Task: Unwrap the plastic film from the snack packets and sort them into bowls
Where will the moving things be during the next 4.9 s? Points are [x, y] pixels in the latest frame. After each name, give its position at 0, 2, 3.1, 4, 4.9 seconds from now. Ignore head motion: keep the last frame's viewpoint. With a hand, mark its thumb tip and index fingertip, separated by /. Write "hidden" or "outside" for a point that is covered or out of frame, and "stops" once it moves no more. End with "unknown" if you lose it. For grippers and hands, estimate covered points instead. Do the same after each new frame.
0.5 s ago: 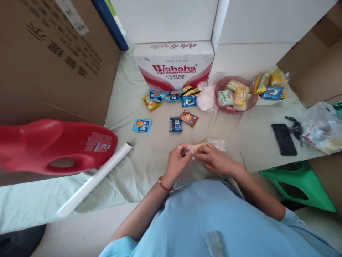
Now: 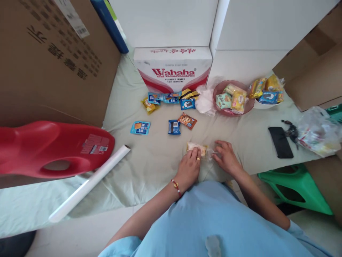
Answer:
film-wrapped yellow snack packet: [196, 149] hidden [220, 98] stops
clear plastic film sheet: hidden hidden [206, 117] [193, 148] [192, 153]
left hand: [196, 160]/[201, 149] [158, 177]/[161, 172] [160, 168]/[163, 166] [185, 149]/[181, 152] [187, 155]/[186, 158]

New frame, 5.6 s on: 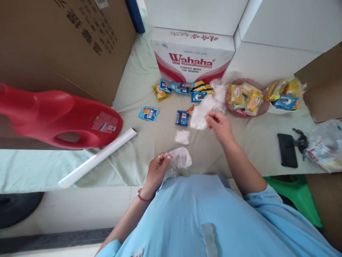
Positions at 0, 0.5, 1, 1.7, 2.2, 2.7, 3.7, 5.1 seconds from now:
clear plastic film sheet: [179, 159] [180, 154] [187, 150] [189, 143] [194, 149] [201, 156] [193, 162] [200, 154]
crumpled piece of plastic film: [202, 114] [208, 104] stops
left hand: [172, 156]/[173, 158] [178, 150]/[177, 154] [189, 158]/[185, 158] [182, 151]/[179, 153] [179, 152]/[175, 154] [175, 157]/[172, 158] [178, 156]/[176, 153] unknown
right hand: [204, 117]/[204, 116] [190, 151]/[190, 146] [197, 148]/[196, 144] [214, 140]/[214, 140] [200, 145]/[200, 146] [220, 141]/[221, 144] [195, 147]/[196, 149] [213, 138]/[215, 138]

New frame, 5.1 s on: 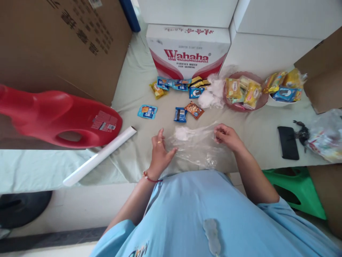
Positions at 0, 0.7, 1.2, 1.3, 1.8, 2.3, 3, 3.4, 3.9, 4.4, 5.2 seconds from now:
clear plastic film sheet: [197, 146] [211, 143] [204, 146] [203, 141] [203, 141] [203, 141] [192, 142] [186, 143] [187, 148] [188, 142] [193, 141]
small folded wad of plastic film: [182, 133] [182, 133] [182, 133] [182, 133] [196, 103] [217, 85] [217, 89] [217, 89] [217, 89] [217, 89] hidden
right hand: [212, 132]/[214, 133] [226, 129]/[228, 132] [210, 114]/[208, 114] [194, 119]/[194, 120] [197, 107]/[200, 106] [223, 90]/[225, 89] [203, 134]/[200, 123] [207, 127]/[206, 120] [205, 147]/[204, 136] [177, 159]/[169, 157] [172, 99]/[173, 102]

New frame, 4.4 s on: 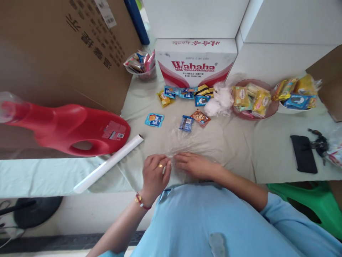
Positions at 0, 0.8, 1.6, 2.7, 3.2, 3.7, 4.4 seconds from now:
brown snack packet: [200, 118] [200, 118] [198, 115] [193, 103] stops
white bowl of wrapped snacks: [296, 95] [296, 95] [296, 95] [297, 95] [311, 73] hidden hidden
left hand: [169, 161]/[172, 159] [182, 157]/[180, 142] [181, 156]/[180, 142] [177, 156]/[178, 140] unknown
right hand: [183, 168]/[175, 166] [179, 107]/[180, 110] [195, 112]/[191, 115] [295, 108]/[291, 111] [303, 82]/[302, 81] [306, 79]/[307, 75] [270, 117]/[266, 112]

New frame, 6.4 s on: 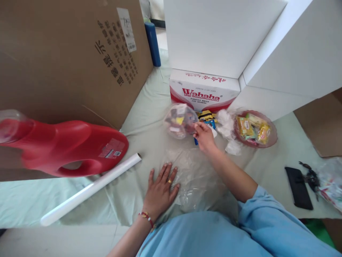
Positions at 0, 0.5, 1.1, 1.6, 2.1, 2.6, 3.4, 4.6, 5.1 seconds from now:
clear plastic bowl: [181, 121] [225, 101] [301, 174] [265, 175] [256, 175] [276, 178] stops
pink snack packet: hidden [188, 128] [188, 128] [188, 128] [188, 128] [188, 128] [188, 128] [200, 196] [202, 179]
left hand: [177, 184]/[177, 169] [177, 184]/[177, 168] [177, 183]/[176, 167] [177, 183]/[176, 167] [177, 185]/[177, 169] [170, 178]/[171, 167] [179, 191]/[179, 175] [176, 194]/[174, 174] [177, 190]/[177, 168]
right hand: [193, 124]/[194, 125] [228, 114]/[233, 116] [309, 182]/[305, 178] [275, 199]/[270, 196] [267, 195]/[256, 187] [274, 201]/[269, 189] [198, 131]/[197, 130] [203, 207]/[194, 190] [204, 190]/[198, 176]

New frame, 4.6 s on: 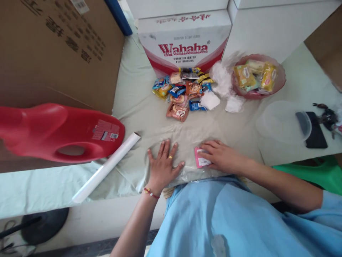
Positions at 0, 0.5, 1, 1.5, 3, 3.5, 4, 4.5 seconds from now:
clear plastic film sheet: [193, 156] [193, 156] [189, 154] [191, 148] [183, 141] [183, 144] [192, 145] [199, 140]
pink snack packet: [204, 157] [202, 140] [193, 146] [193, 146] [193, 144] [192, 145] [192, 145] [194, 142]
left hand: [181, 161]/[176, 144] [182, 157]/[176, 138] [161, 178]/[171, 160] [164, 159]/[167, 163] [193, 154]/[200, 144] [192, 154]/[197, 147] [164, 148]/[159, 145] [199, 152]/[201, 147]
right hand: [208, 166]/[198, 154] [205, 149]/[196, 138] [211, 164]/[203, 155] [222, 152]/[219, 155] [186, 126]/[182, 118] [195, 143]/[190, 144] [198, 156]/[191, 155] unknown

